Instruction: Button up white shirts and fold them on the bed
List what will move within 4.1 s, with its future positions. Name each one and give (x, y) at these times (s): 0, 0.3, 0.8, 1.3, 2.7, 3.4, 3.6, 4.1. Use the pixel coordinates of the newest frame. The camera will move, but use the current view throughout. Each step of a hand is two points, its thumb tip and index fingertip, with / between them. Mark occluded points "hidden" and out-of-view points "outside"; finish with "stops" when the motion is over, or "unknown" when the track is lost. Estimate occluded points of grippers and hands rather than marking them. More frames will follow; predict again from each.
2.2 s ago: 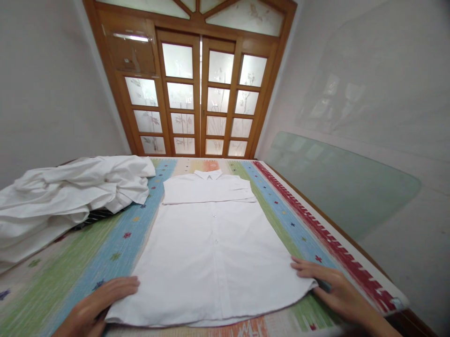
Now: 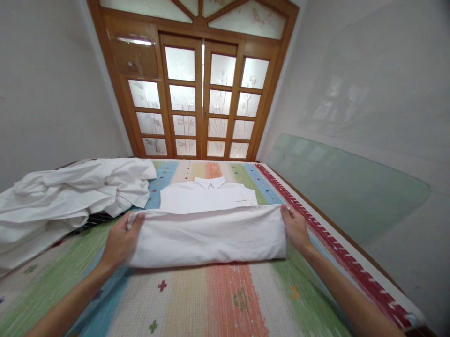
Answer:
white button-up shirt: (210, 227) (210, 218) stops
left hand: (145, 214)/(144, 220) (153, 197)/(153, 199) (163, 205)/(170, 199) (182, 203)/(188, 200) (188, 195)/(195, 186) (199, 200)/(201, 193) (197, 193)/(200, 188) (186, 202)/(180, 201)
right hand: (281, 206)/(277, 215) (269, 191)/(269, 203) (254, 205)/(252, 202) (245, 205)/(242, 200) (240, 192)/(237, 182) (224, 204)/(220, 197) (225, 197)/(220, 188) (240, 204)/(239, 200)

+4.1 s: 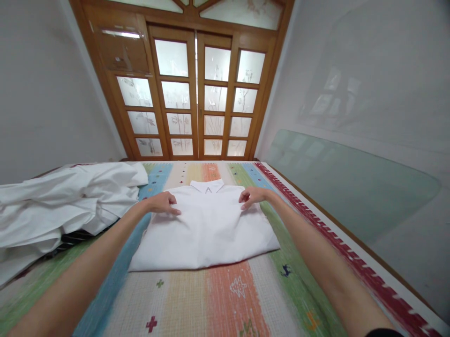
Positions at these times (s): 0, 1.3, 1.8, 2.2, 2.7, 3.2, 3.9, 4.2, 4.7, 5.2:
white button-up shirt: (207, 227) (207, 218) (210, 218) (210, 217) (213, 217) (210, 216) (209, 215) (209, 215) (209, 216) (205, 216)
left hand: (181, 212)/(174, 210) (185, 192)/(184, 188) (201, 189)/(201, 186) (198, 188)/(205, 181) (197, 192)/(205, 186) (217, 195)/(222, 193) (214, 196)/(215, 197) (214, 193)/(212, 193) (199, 179)/(198, 178) (154, 196)/(155, 201)
right hand: (242, 211)/(241, 205) (237, 190)/(234, 188) (220, 180)/(226, 184) (224, 182)/(228, 186) (228, 185)/(222, 182) (228, 185)/(223, 181) (249, 194)/(250, 193) (250, 189)/(251, 189) (244, 189)/(248, 182) (250, 193)/(252, 187)

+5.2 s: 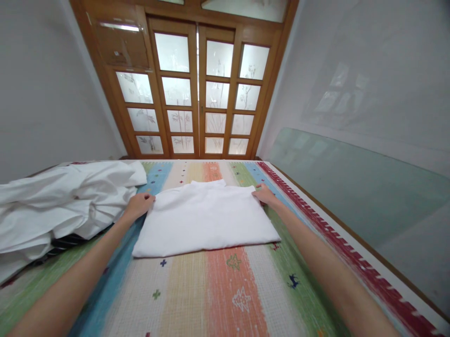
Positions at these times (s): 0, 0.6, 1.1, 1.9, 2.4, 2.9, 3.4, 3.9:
left hand: (153, 197)/(153, 202) (162, 193)/(161, 195) (158, 193)/(156, 192) (158, 187)/(158, 183) (177, 189)/(180, 186) (195, 202)/(195, 194) (180, 202)/(180, 193) (172, 205)/(171, 196)
right hand: (253, 195)/(256, 188) (256, 191)/(253, 187) (257, 192)/(253, 187) (255, 190)/(253, 183) (240, 189)/(237, 188) (223, 199)/(224, 192) (240, 195)/(245, 189) (244, 198)/(248, 191)

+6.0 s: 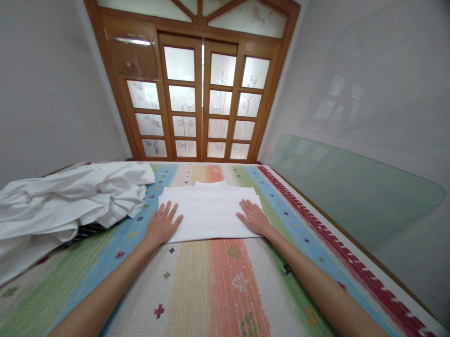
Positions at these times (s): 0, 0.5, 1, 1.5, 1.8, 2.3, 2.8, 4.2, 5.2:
white button-up shirt: (210, 212) (210, 213) (213, 215) (214, 216) (222, 228) (215, 236) (214, 232) (215, 192) (216, 232)
left hand: (180, 217)/(176, 206) (172, 236)/(168, 220) (167, 248)/(164, 227) (165, 236)/(163, 225) (166, 211)/(167, 206) (179, 202)/(180, 202) (180, 221)/(170, 210) (179, 179)/(173, 177) (195, 229)/(191, 225)
right hand: (237, 214)/(239, 203) (230, 197)/(236, 190) (206, 189)/(207, 186) (214, 191)/(217, 188) (225, 200)/(226, 195) (226, 201)/(229, 197) (230, 208)/(227, 188) (256, 168)/(261, 164) (240, 210)/(242, 199)

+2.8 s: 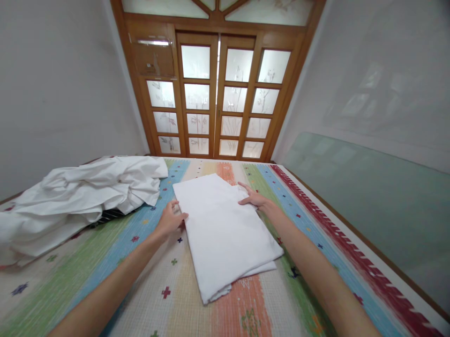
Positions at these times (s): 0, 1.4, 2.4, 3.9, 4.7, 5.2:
white button-up shirt: (220, 227) (222, 187) (223, 227) (223, 227) (223, 222) (222, 219)
left hand: (188, 214)/(180, 203) (187, 172)/(183, 171) (202, 222)/(198, 218) (205, 207)/(211, 210) (208, 212)/(210, 207) (198, 212)/(196, 201)
right hand: (237, 205)/(236, 185) (266, 165)/(271, 162) (247, 207)/(251, 198) stops

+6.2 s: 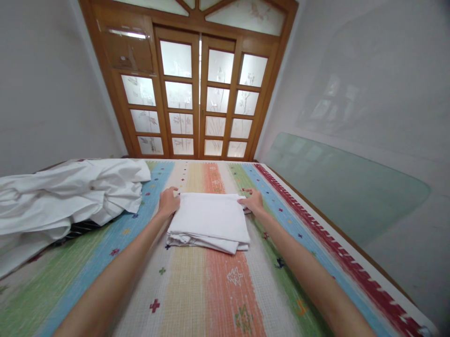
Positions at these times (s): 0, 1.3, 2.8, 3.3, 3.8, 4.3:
white button-up shirt: (209, 220) (210, 219) (213, 226) (214, 224) (214, 227) (220, 229)
left hand: (177, 199)/(179, 191) (198, 235)/(202, 220) (203, 223)/(203, 211) (205, 219)/(205, 208) (190, 240)/(189, 225) (186, 255)/(196, 235)
right hand: (239, 201)/(244, 191) (215, 245)/(215, 221) (217, 241)/(218, 220) (209, 291)/(195, 264) (234, 251)/(227, 238) (217, 270)/(213, 243)

